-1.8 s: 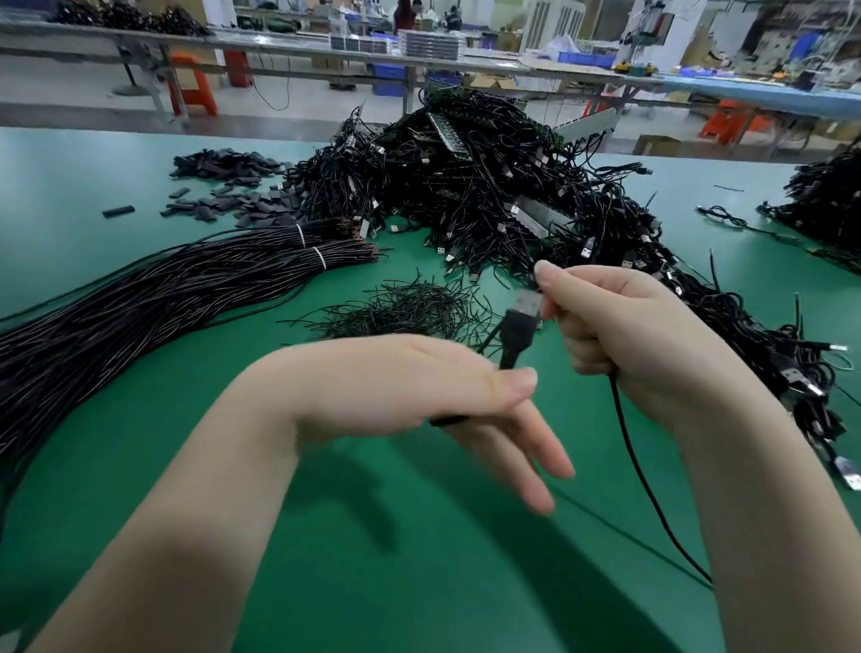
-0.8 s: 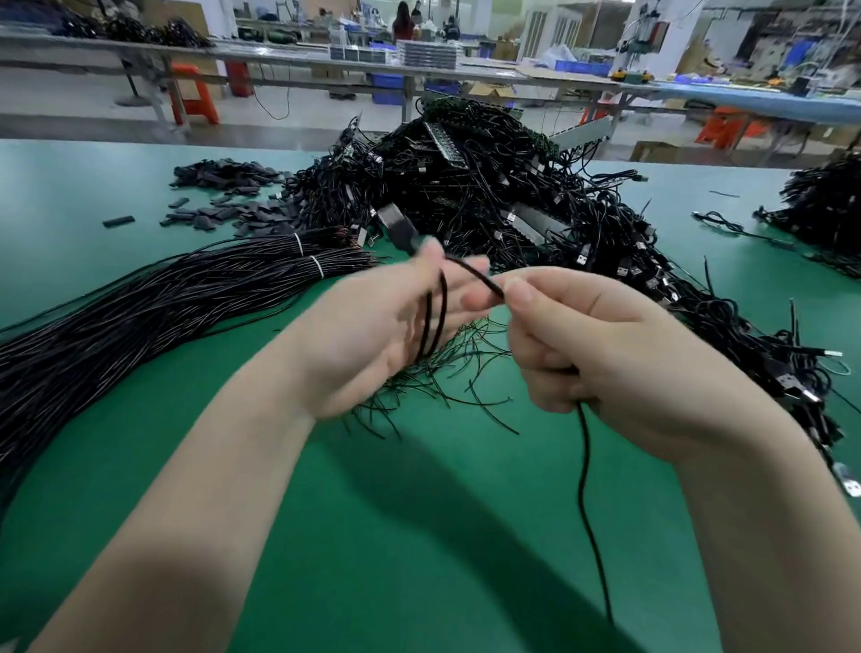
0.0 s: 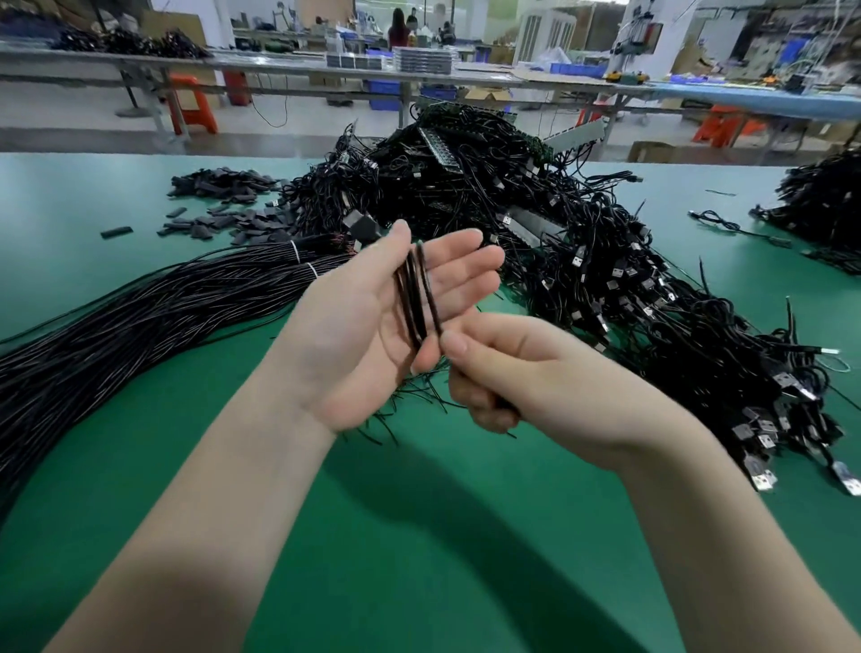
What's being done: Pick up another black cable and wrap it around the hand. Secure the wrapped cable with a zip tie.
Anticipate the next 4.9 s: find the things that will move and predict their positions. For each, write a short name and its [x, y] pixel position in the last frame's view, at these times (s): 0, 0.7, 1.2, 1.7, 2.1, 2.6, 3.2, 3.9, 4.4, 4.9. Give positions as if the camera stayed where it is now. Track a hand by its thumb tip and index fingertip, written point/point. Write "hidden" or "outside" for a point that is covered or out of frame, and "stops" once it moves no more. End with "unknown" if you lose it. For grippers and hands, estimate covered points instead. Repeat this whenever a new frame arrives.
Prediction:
black USB cable: [416, 294] [441, 315] [452, 327] [450, 427] [463, 466] [385, 336] [396, 361] stops
left hand: [412, 227]/[482, 245] [449, 259]/[463, 303] [407, 290]/[397, 279] [457, 445]/[464, 407] [459, 472]/[438, 462] [384, 340]/[387, 365] [400, 371]/[403, 401] stops
right hand: [441, 336]/[428, 375] [416, 343]/[428, 354] [453, 351]/[455, 384] [456, 438]/[457, 459] [457, 469]/[462, 492] [499, 338]/[493, 344] [472, 390]/[481, 395] [496, 383]/[484, 378] [487, 387]/[493, 389] [499, 377]/[492, 372]

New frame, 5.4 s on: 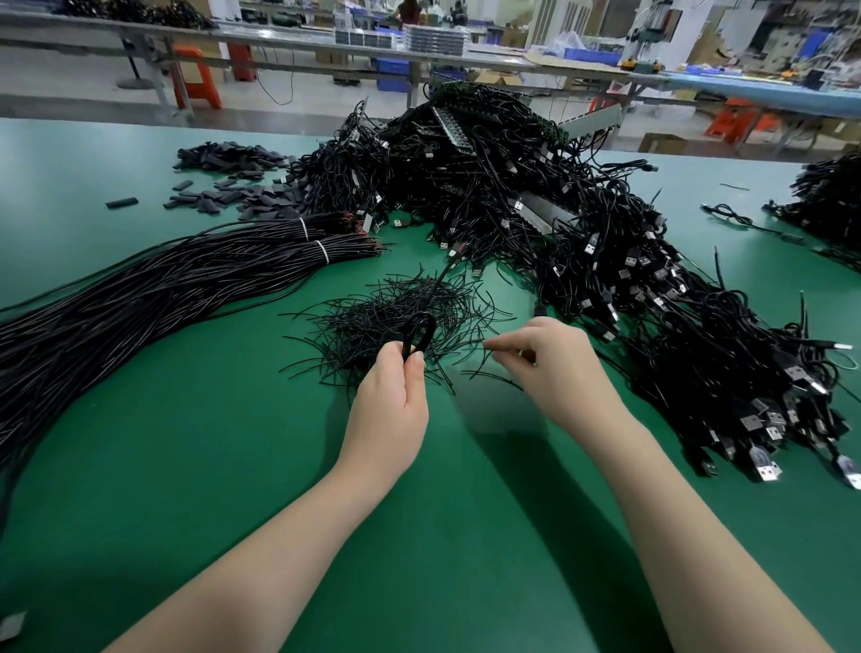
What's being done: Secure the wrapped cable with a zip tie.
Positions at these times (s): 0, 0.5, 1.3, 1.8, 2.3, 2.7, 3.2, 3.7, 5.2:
black USB cable: [413, 343] [432, 355] [434, 354] [438, 369] [543, 417] [434, 344] [431, 340] [438, 348] [431, 337]
thin black tie: [482, 353] [446, 374] [444, 375] [444, 372] [536, 400] [446, 358] [444, 350] [450, 354] [449, 333]
left hand: [415, 352]/[418, 379] [432, 360]/[421, 374] [431, 361]/[430, 379] [435, 372]/[427, 378] [532, 429]/[512, 452] [424, 348]/[438, 353] [420, 346]/[426, 360] [445, 338]/[425, 376] [456, 341]/[450, 330]
right hand: [494, 348]/[481, 339] [456, 359]/[445, 364] [430, 363]/[439, 358] [442, 363]/[440, 364] [525, 397]/[537, 403] [448, 356]/[463, 376] [432, 359]/[443, 359] [447, 360]/[463, 370] [451, 343]/[445, 347]

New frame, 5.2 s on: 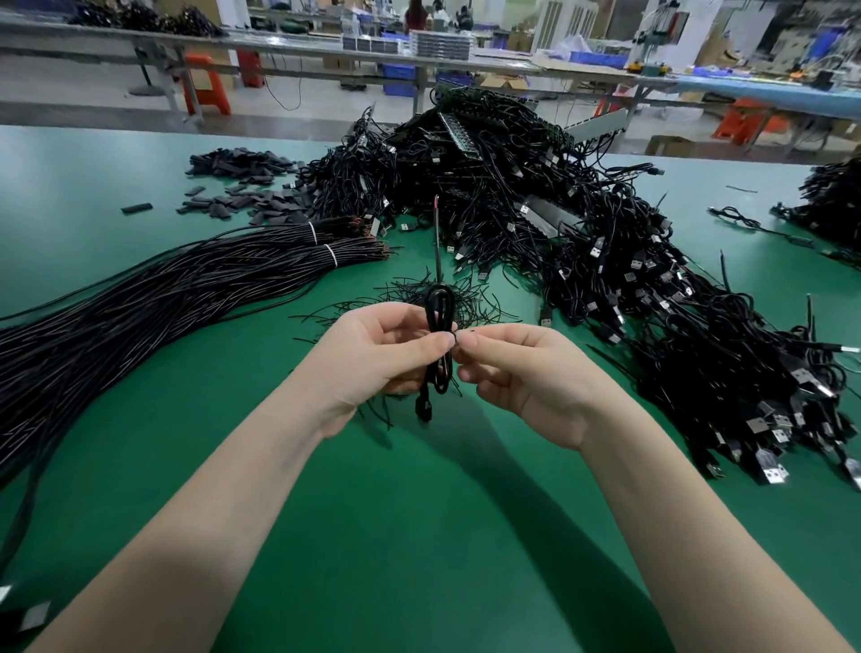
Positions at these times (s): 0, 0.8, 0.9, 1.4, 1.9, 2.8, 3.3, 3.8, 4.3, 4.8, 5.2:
black USB cable: [439, 339] [427, 318] [437, 323] [439, 326] [442, 326] [426, 311] [433, 322] [440, 323] [436, 328] [446, 321] [443, 335]
thin black tie: [456, 335] [445, 314] [456, 318] [456, 320] [455, 318] [449, 309] [451, 314] [456, 309] hidden hidden hidden
left hand: [463, 343]/[457, 332] [446, 315]/[441, 310] [453, 322]/[451, 305] [465, 317]/[457, 326] [459, 322]/[456, 306] [443, 302]/[440, 293] [453, 320]/[448, 298] [460, 307]/[459, 317] [451, 301]/[457, 348] [455, 299]/[481, 313] [435, 312]/[464, 327]
right hand: [458, 344]/[453, 349] [453, 320]/[442, 316] [452, 317]/[448, 340] [459, 324]/[457, 328] [456, 315]/[448, 329] [451, 309]/[448, 327] [449, 318]/[444, 324] [466, 314]/[462, 320] [476, 324]/[469, 326] [457, 318]/[454, 312] [442, 330]/[419, 310]

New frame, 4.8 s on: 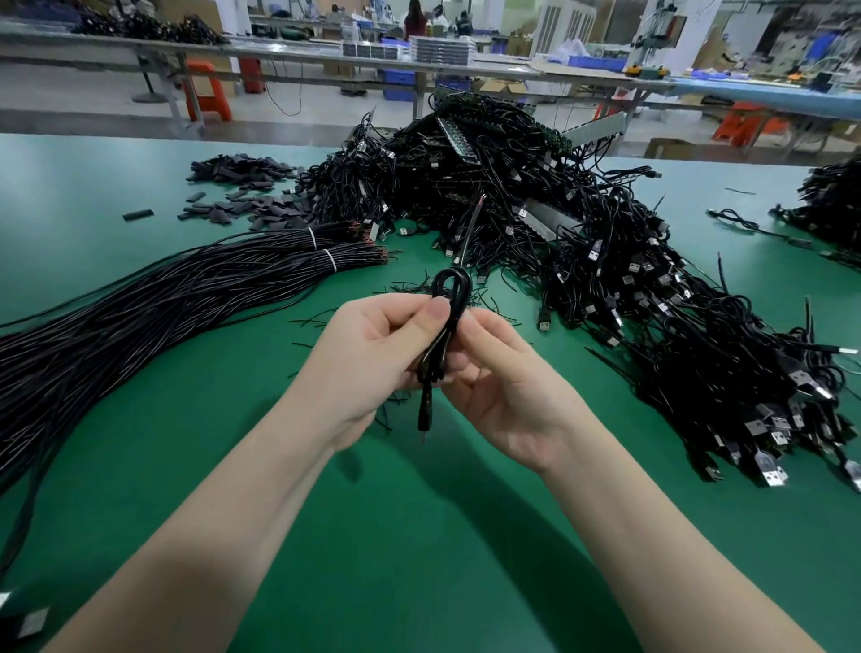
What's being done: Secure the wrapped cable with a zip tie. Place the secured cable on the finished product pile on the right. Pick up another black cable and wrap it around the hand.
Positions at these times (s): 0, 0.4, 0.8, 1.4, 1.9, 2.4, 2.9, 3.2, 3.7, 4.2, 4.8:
black USB cable: [443, 326] [440, 340] [601, 322] hidden hidden hidden hidden hidden hidden hidden hidden
black USB cable: hidden hidden hidden hidden [200, 314] [207, 251] [142, 309] [432, 357] [505, 231] [430, 260] [413, 339]
left hand: [451, 304]/[477, 318] [432, 316]/[461, 331] [450, 326]/[448, 307] [292, 339]/[290, 308] [214, 310]/[199, 309] [236, 254]/[237, 227] [165, 309]/[189, 321] [237, 307]/[246, 294] [492, 242]/[502, 178] [428, 204]/[480, 242] [493, 286]/[458, 355]
right hand: [454, 323]/[450, 316] [439, 334]/[416, 315] [597, 282]/[577, 294] [607, 317]/[634, 286] [519, 374]/[513, 368] [306, 311]/[289, 178] [667, 55]/[663, 62] [768, 421]/[770, 439] [505, 242]/[492, 267] [438, 279]/[418, 306] [445, 344]/[513, 372]

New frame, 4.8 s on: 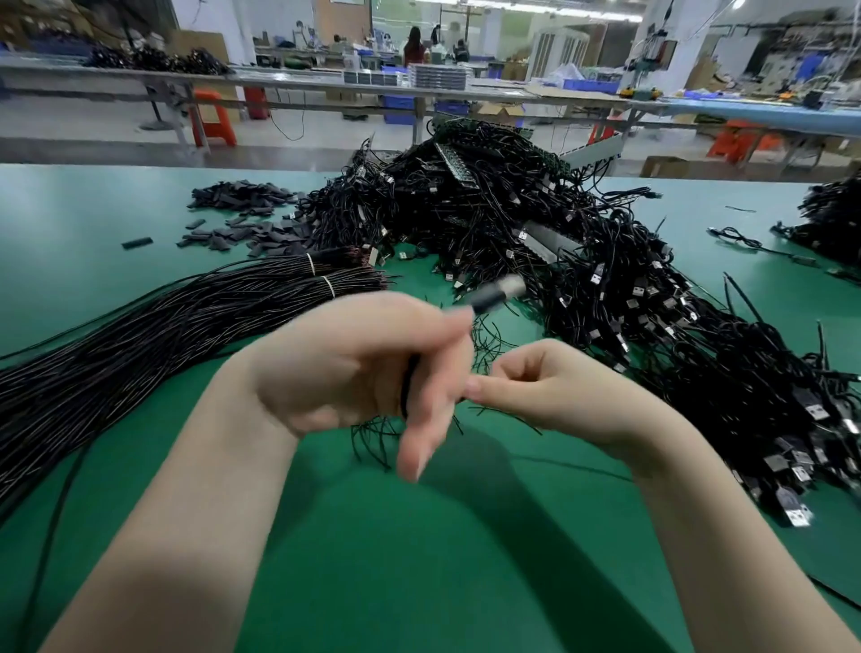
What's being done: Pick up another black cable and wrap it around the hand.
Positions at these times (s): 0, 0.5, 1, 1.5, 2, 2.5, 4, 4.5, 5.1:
black USB cable: [409, 384] [434, 296] [434, 356] [374, 269] [430, 313] [427, 290] [480, 445] [470, 470] [436, 389]
left hand: [493, 332]/[457, 412] [423, 232]/[482, 238] [476, 313]/[496, 388] [366, 171]/[448, 175] [458, 261]/[490, 305] [420, 216]/[465, 236] [474, 459]/[491, 414] [475, 477]/[441, 478] [432, 395]/[430, 427]
right hand: [444, 385]/[516, 410] [448, 329]/[419, 353] [507, 293]/[508, 355] [409, 379]/[414, 435] [492, 301]/[460, 328] [449, 347]/[435, 385] [469, 452]/[484, 483] [455, 479]/[468, 492] [496, 415]/[514, 410]

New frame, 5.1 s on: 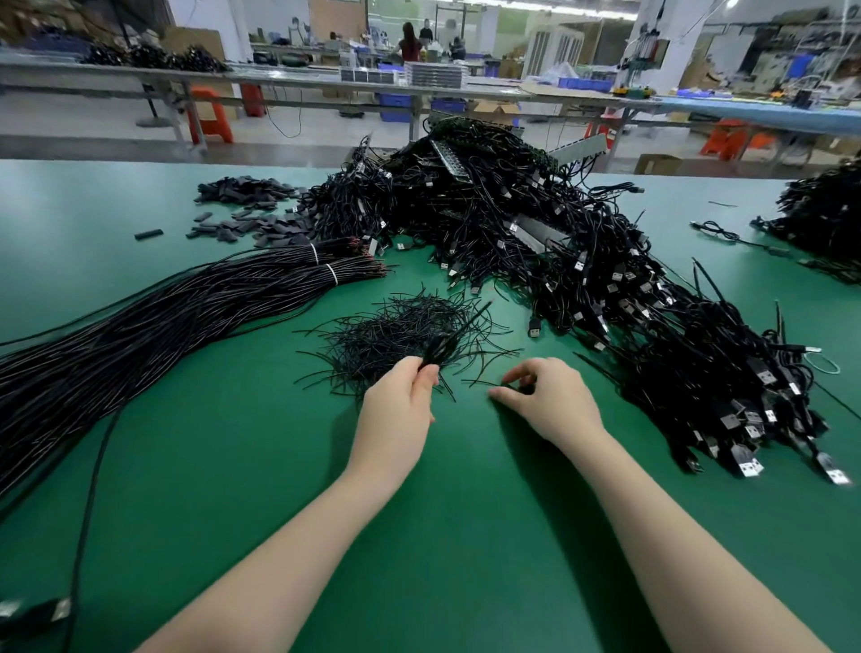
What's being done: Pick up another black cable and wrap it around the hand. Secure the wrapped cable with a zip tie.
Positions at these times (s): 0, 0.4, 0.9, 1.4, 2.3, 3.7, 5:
black USB cable: [432, 359] [425, 359] [438, 374] [445, 380] [462, 363] [443, 369] [443, 388]
thin black tie: [490, 385] [488, 377] [447, 388] [450, 385] [469, 375] [445, 381] [462, 391]
left hand: [428, 364]/[426, 394] [423, 363]/[419, 391] [439, 375]/[437, 399] [448, 380]/[452, 388] [456, 367]/[469, 391] [437, 361]/[447, 393] [446, 394]/[458, 380]
right hand: [486, 386]/[502, 382] [492, 371]/[494, 372] [452, 372]/[432, 377] [457, 368]/[443, 372] [467, 378]/[480, 383] [477, 365]/[452, 369] [463, 381]/[456, 365]

